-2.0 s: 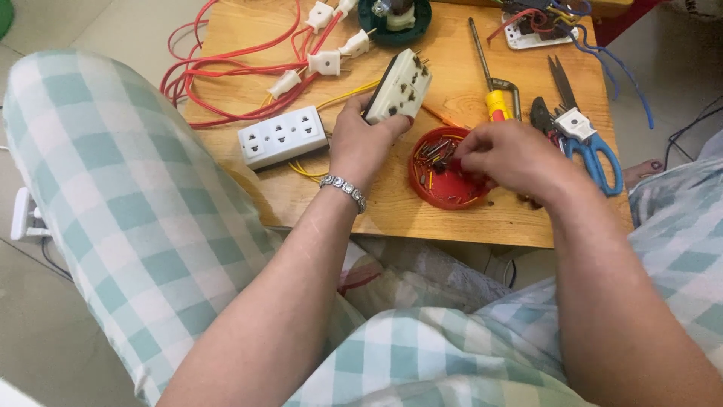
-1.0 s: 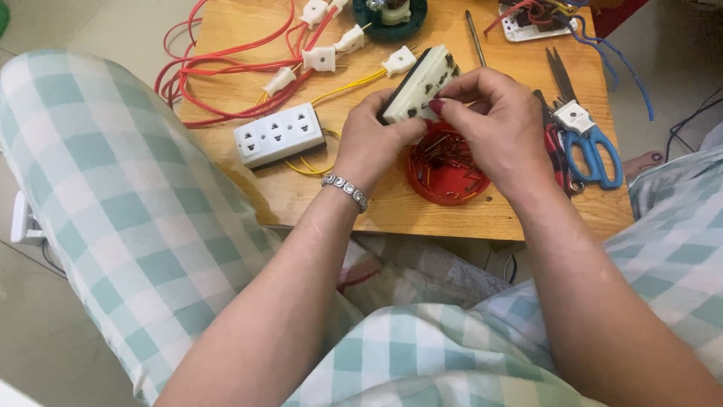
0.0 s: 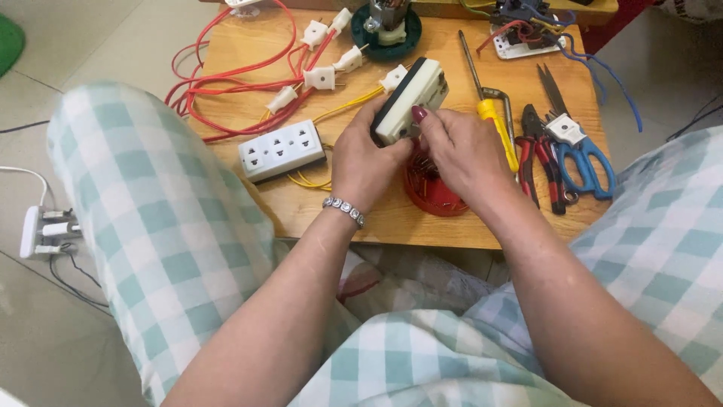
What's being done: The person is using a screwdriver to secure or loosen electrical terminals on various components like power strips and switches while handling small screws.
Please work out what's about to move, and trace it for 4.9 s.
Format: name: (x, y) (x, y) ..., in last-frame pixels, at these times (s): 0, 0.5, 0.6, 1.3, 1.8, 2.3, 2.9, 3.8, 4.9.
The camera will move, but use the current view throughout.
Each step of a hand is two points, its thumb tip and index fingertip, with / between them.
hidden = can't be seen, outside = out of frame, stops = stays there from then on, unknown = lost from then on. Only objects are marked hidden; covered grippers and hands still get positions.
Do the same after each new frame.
right hand: (420, 115)/(431, 153) (421, 128)/(425, 143) (422, 129)/(419, 149) (420, 140)/(419, 140) (419, 132)/(421, 148) (413, 137)/(420, 144) (413, 134)/(416, 142) (419, 137)/(419, 129) (415, 133)/(421, 132)

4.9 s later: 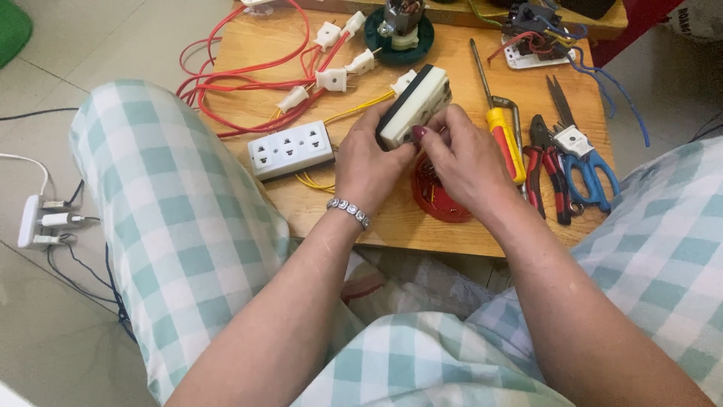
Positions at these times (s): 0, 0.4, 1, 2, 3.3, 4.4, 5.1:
cream power strip with black base: (413, 106) (413, 106) (415, 107) (415, 107) (417, 103) (420, 100) (447, 111)
left hand: (409, 150)/(393, 106) (411, 149)/(393, 107) (413, 151)/(395, 108) (412, 150)/(393, 107) (416, 148)/(397, 105) (421, 142)/(397, 101) (450, 147)/(431, 111)
right hand: (424, 135)/(430, 135) (430, 139)/(429, 129) (429, 136)/(428, 131) (430, 138)/(427, 133) (426, 131)/(430, 129) (447, 111)/(452, 123) (481, 89)/(452, 107)

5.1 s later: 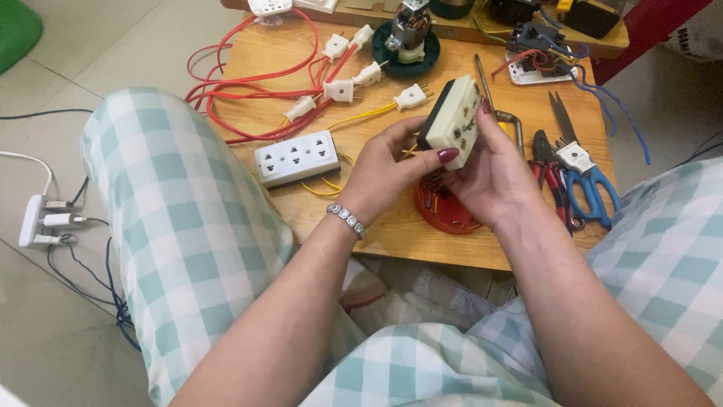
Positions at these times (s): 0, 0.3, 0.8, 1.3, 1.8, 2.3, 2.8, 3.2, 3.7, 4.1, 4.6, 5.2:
cream power strip with black base: (451, 121) (459, 120) (471, 117) (455, 120) (432, 134) (410, 144) (392, 150) stops
small metal screw: hidden hidden hidden (466, 131) (429, 152) (408, 163) hidden hidden hidden hidden hidden hidden
left hand: (453, 157)/(435, 120) (447, 156)/(437, 119) (438, 149)/(437, 124) (404, 117)/(425, 138) (422, 118)/(411, 119) (433, 138)/(408, 119) (408, 147)/(394, 139) (410, 148)/(386, 134) (410, 149)/(381, 132) (410, 151)/(385, 134) (409, 148)/(390, 136) (411, 147)/(391, 138)
right hand: (484, 100)/(456, 116) (492, 95)/(460, 110) (503, 89)/(470, 104) (484, 101)/(459, 98) (446, 109)/(443, 113) (434, 121)/(427, 127) (499, 171)/(497, 169) (471, 185)/(457, 170) (469, 185)/(452, 164) (464, 181)/(448, 167) (493, 178)/(466, 173) (466, 175)/(463, 167)

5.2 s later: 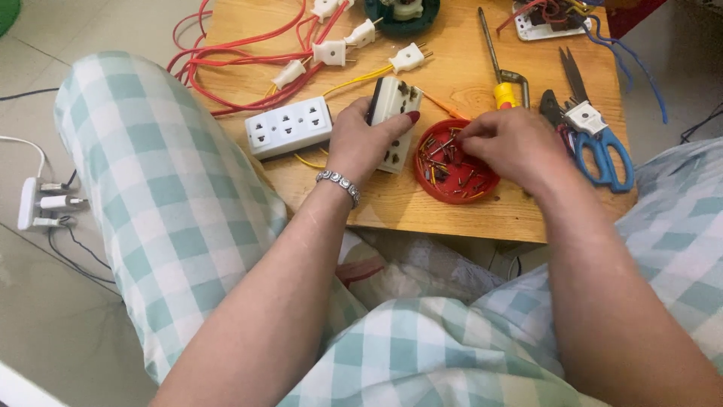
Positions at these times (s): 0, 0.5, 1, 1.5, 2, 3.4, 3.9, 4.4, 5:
cream power strip with black base: (393, 122) (395, 122) (411, 124) (406, 113) (405, 100) (404, 100) (405, 97) (403, 96) (397, 109)
left hand: (410, 119)/(389, 111) (415, 122)/(388, 103) (429, 125)/(409, 106) (426, 126)/(402, 95) (420, 122)/(399, 89) (422, 124)/(401, 91) (422, 120)/(400, 86) (421, 116)/(397, 83) (419, 92)/(391, 84)
right hand: (469, 148)/(467, 140) (476, 123)/(471, 113) (445, 89)/(450, 78) (434, 102)/(444, 88) (438, 102)/(440, 96) (436, 95)/(441, 100) (436, 93)/(438, 99) (433, 88)/(442, 101) (475, 66)/(461, 103)

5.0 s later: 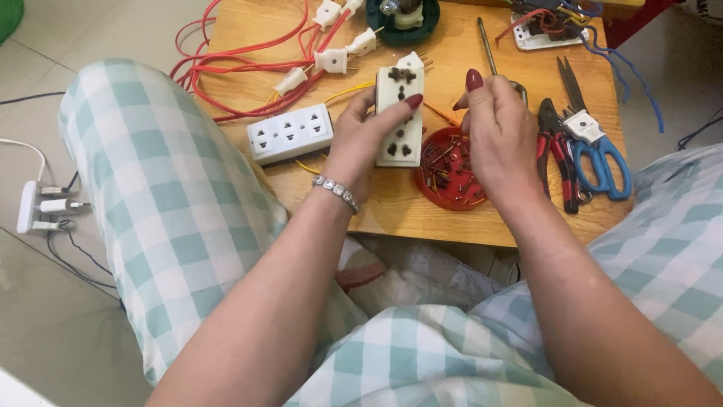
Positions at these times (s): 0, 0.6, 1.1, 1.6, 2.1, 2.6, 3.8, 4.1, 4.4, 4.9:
cream power strip with black base: (399, 116) (390, 111) (388, 111) (380, 112) (384, 115) (385, 115) (390, 119) stops
yellow and red screwdriver: (488, 50) (488, 50) (488, 50) (488, 50) (488, 50) (501, 101) (504, 95) (501, 103) (508, 103) (508, 103)
small metal screw: (400, 133) (392, 123) (391, 125) (383, 127) (388, 131) (392, 131) hidden hidden hidden hidden
left hand: (422, 100)/(393, 91) (375, 81)/(384, 90) (357, 78)/(386, 89) (385, 91)/(374, 91) (391, 102)/(372, 93) (392, 102)/(386, 97) (417, 106)/(391, 96) (416, 108)/(390, 97) (418, 112)/(391, 93) (413, 116)/(388, 92)
right hand: (477, 75)/(463, 111) (423, 124)/(423, 130) (412, 132)/(418, 152) (517, 103)/(513, 116) (517, 126)/(525, 124) (501, 141)/(528, 122) (512, 119)/(529, 118) (508, 133)/(530, 112) (473, 125)/(483, 130) (458, 133)/(473, 138)

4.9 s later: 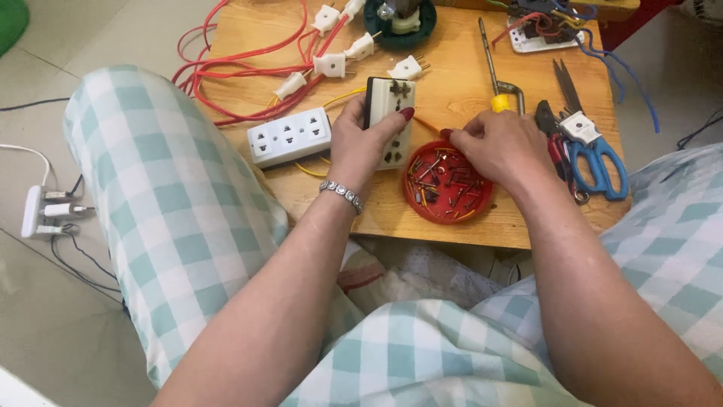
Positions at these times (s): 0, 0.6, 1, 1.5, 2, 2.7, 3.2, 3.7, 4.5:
cream power strip with black base: (390, 122) (386, 121) (388, 116) (391, 108) (390, 101) (394, 103) (395, 101) (397, 101) (400, 106)
small orange screwdriver: (434, 129) (442, 109) (447, 158) (491, 151) (483, 150) (487, 132) (472, 131) (483, 140) (484, 146)
left hand: (410, 118)/(386, 95) (414, 111)/(388, 92) (404, 112)/(382, 88) (406, 116)/(387, 92) (406, 116)/(386, 83) (409, 120)/(391, 92) (413, 119)/(396, 90) (410, 121)/(393, 90) (414, 126)/(402, 97)
right hand: (455, 135)/(470, 140) (479, 111)/(481, 105) (479, 146)/(481, 136) (474, 140)/(472, 128) (472, 145)/(473, 136) (468, 155)/(477, 140) (466, 151)/(464, 143) (471, 141)/(472, 131) (459, 146)/(442, 140)

